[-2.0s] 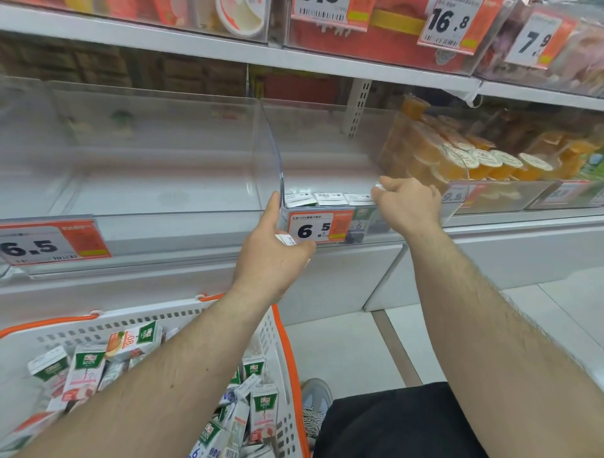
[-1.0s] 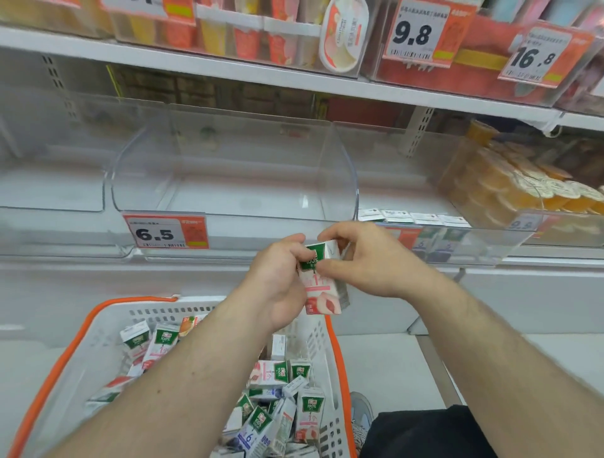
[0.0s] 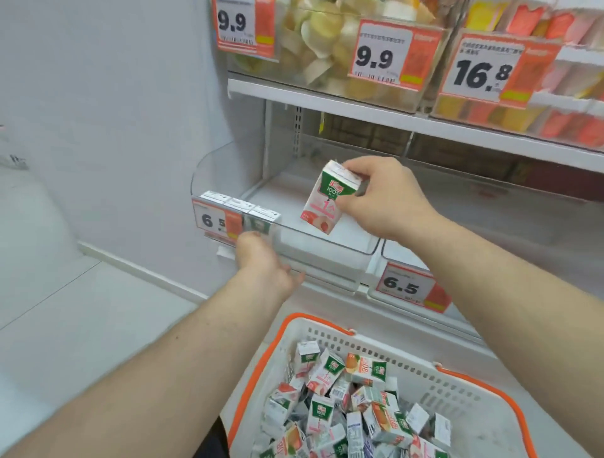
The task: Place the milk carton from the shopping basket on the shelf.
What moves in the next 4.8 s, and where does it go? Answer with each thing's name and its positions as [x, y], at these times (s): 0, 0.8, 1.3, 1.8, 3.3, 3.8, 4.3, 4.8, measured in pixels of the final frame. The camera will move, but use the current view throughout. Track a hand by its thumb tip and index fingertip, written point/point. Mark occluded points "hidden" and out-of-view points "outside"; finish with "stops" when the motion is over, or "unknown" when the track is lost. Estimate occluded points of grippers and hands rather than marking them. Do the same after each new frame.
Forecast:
pink peach drink carton: [329, 197] [287, 239] stops
purple grape drink carton: hidden hidden outside outside [549, 417] outside outside outside
orange drink carton: hidden hidden outside outside [435, 434] outside outside outside
left hand: [262, 233]/[281, 232] [283, 255]/[295, 244] [358, 356]/[363, 360] [297, 451]/[320, 437] [414, 381]/[423, 383] [589, 446]/[587, 401] outside outside
right hand: [341, 200]/[332, 186] [296, 220]/[302, 231] [391, 319]/[383, 334] outside [530, 412]/[513, 381] [596, 431]/outside outside outside

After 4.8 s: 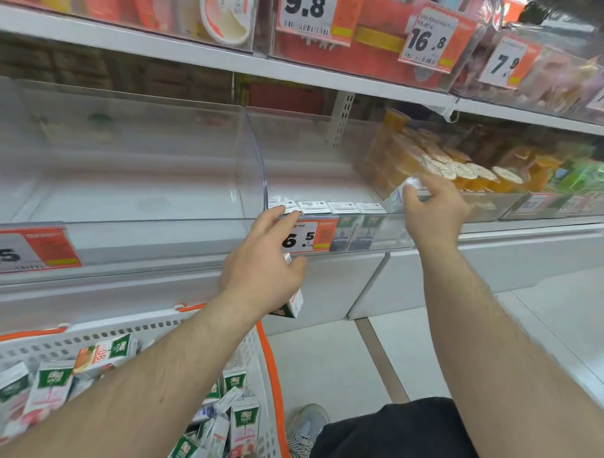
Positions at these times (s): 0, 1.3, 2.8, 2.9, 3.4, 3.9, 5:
purple grape drink carton: [406, 195] [388, 228] stops
orange drink carton: [290, 300] [221, 250] outside outside outside stops
purple grape drink carton: outside outside outside outside outside outside [123, 357]
pink peach drink carton: outside outside outside outside outside outside [16, 400]
left hand: [299, 251]/[295, 203] [218, 235]/[242, 231] outside outside [29, 422]/[38, 425] outside [44, 350]/[54, 352]
right hand: [410, 181]/[415, 179] [226, 250]/[234, 218] outside/[9, 241] outside/[14, 237] outside outside [144, 361]/[135, 341]

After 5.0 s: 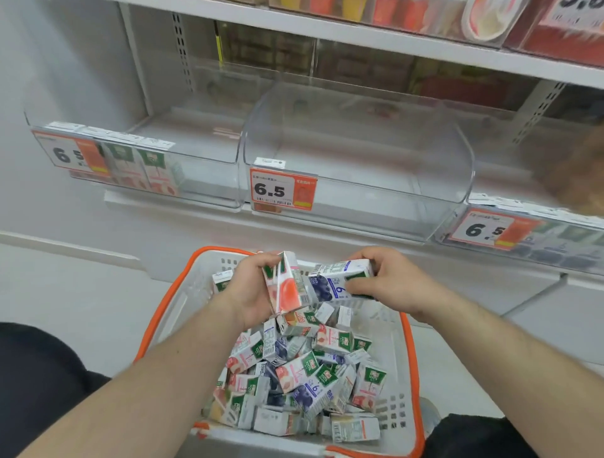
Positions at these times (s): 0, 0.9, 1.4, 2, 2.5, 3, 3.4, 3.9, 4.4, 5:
purple grape drink carton: [340, 280] [449, 235] outside outside outside outside outside hidden hidden hidden
pink peach drink carton: [286, 282] [406, 251] hidden hidden [498, 249] [412, 250] [326, 207] [226, 181] [172, 144] [179, 168]
left hand: [283, 261]/[289, 263] [414, 253]/[405, 251] [509, 245]/[513, 184] [503, 244]/[508, 189] [509, 237]/[501, 193] [392, 192]/[409, 207] [309, 210]/[337, 186] [234, 218]/[238, 176] [201, 159]/[170, 144] [154, 166]/[174, 173]
right hand: [347, 290]/[342, 274] [410, 243]/[435, 209] outside outside outside [410, 233]/[411, 230] [329, 221]/[329, 190] [249, 196]/[217, 142] [161, 149]/[177, 139] [190, 146]/[184, 154]

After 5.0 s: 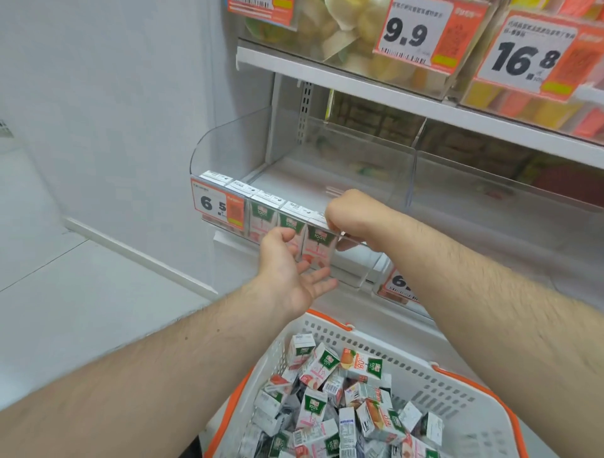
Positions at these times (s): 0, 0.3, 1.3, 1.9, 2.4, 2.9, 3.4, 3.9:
orange drink carton: [379, 422] [379, 422] [379, 422] [382, 429] [428, 361] [441, 353] [453, 339] [475, 264]
pink peach drink carton: [275, 393] [275, 393] hidden [297, 386] [356, 322] [396, 342] [399, 322] [386, 293]
left hand: [297, 235]/[307, 241] [305, 240]/[311, 243] [285, 400]/[280, 388] [298, 395]/[294, 356] [359, 291]/[369, 287] [412, 380]/[424, 318] [403, 334]/[426, 300] [406, 305]/[406, 281]
right hand: [335, 222]/[327, 228] [332, 222]/[327, 232] [386, 423]/[382, 424] [370, 419]/[369, 433] [409, 382]/[428, 350] [424, 373]/[454, 354] [437, 351]/[445, 290] [468, 234]/[469, 248]

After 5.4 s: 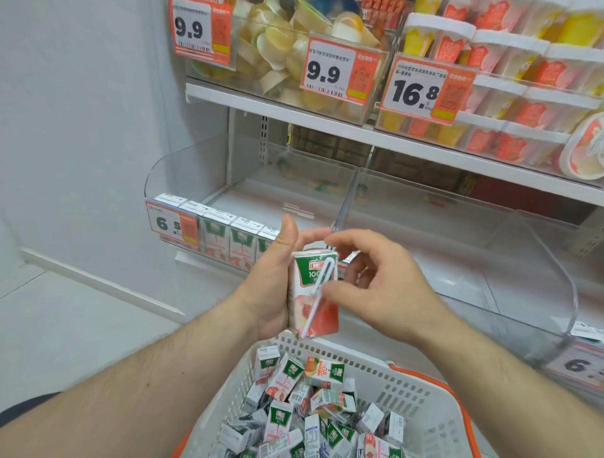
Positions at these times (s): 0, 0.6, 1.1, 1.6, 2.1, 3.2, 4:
pink peach drink carton: [314, 294] [327, 260] [298, 240] [305, 218] [295, 259] stops
left hand: [290, 219]/[338, 238] [335, 296]/[326, 248] [304, 259]/[280, 232] [265, 242]/[288, 262] [260, 232]/[287, 260] [275, 360]/[264, 357] [267, 366]/[268, 353]
right hand: [316, 289]/[319, 245] [322, 285]/[325, 202] [282, 257]/[300, 195] [300, 208]/[305, 206] [291, 243]/[283, 257] [344, 372]/[339, 373] [324, 382]/[332, 377]

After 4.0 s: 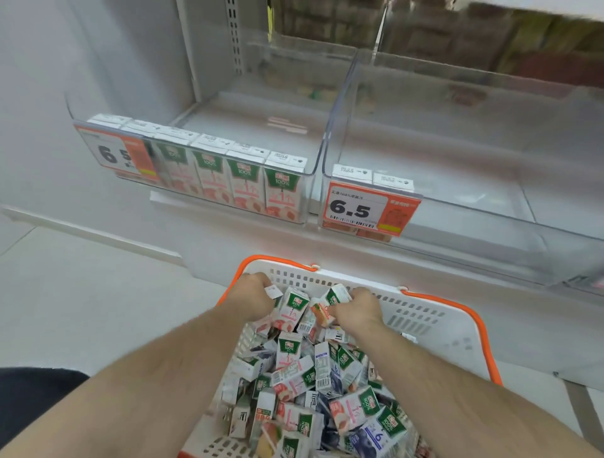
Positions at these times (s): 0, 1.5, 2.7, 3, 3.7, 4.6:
orange drink carton: [330, 305] [473, 173] [430, 221] stops
pink peach drink carton: [271, 298] [339, 241] [312, 236] [295, 218] [156, 92] [135, 114]
left hand: [269, 302]/[270, 289] [363, 211]/[365, 150] [274, 136]/[332, 165] [240, 111]/[305, 141] [108, 136]/[104, 138] [129, 177]/[124, 171]
right hand: [331, 312]/[340, 307] [485, 177]/[479, 145] [387, 181]/[374, 142] [276, 218]/[291, 158] [135, 94]/[150, 89] [122, 115]/[138, 139]

